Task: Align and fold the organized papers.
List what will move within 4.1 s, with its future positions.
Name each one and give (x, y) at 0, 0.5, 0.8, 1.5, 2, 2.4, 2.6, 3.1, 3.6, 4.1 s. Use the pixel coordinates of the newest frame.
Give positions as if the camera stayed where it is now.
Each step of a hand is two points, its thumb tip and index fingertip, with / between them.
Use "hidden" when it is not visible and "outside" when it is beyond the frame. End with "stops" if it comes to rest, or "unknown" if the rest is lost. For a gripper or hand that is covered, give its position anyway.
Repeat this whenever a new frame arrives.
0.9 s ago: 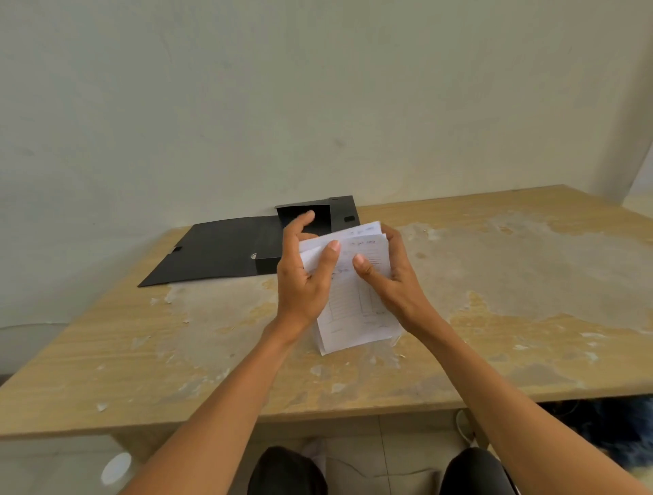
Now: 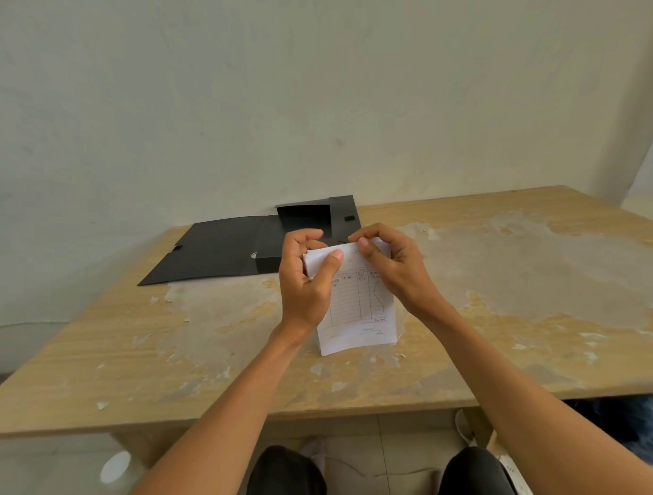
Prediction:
stack of white papers: (353, 296) (352, 296) (349, 286) (343, 296) (343, 298) (344, 298) (345, 300) (343, 289) (338, 292) (338, 294)
left hand: (336, 251)/(322, 237) (336, 266)/(300, 238) (314, 254)/(306, 250) (332, 291)/(318, 270) (326, 275)/(325, 266) (326, 285)/(299, 255) (332, 300)/(324, 282) (324, 295)/(307, 274) (320, 301)/(304, 278) (322, 277)/(308, 241)
right hand: (360, 238)/(351, 238) (357, 284)/(358, 264) (346, 276)/(344, 267) (364, 284)/(363, 272) (369, 267)/(364, 255) (371, 277)/(375, 245) (370, 291)/(368, 270) (368, 291)/(366, 267) (363, 295)/(364, 272) (363, 296)/(363, 274)

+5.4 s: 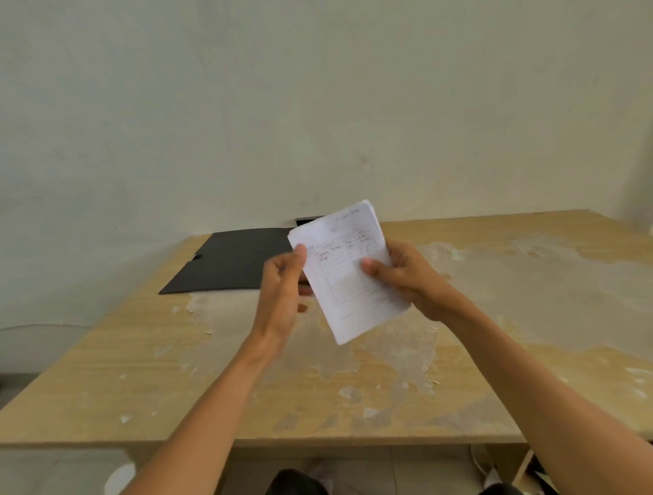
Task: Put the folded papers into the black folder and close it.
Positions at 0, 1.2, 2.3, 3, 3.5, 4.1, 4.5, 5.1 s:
stack of white papers: (350, 272) (333, 244) (346, 244) (346, 244) (346, 244) (346, 244) hidden hidden
black box folder: (276, 253) (276, 253) (276, 253) (276, 253) (292, 255) (307, 244) (337, 246) (334, 253)
left hand: (302, 244)/(304, 254) (327, 235)/(325, 237) (339, 221)/(335, 229) (204, 280)/(175, 286) (177, 265)/(159, 277) (263, 194)/(258, 179) (363, 245)/(367, 236) (376, 234)/(378, 226)
right hand: (360, 261)/(355, 255) (350, 258)/(366, 247) (350, 259)/(366, 251) (335, 283)/(349, 263) (336, 279)/(350, 264) (357, 263)/(383, 242) (369, 269)/(396, 238) (363, 262)/(375, 237)

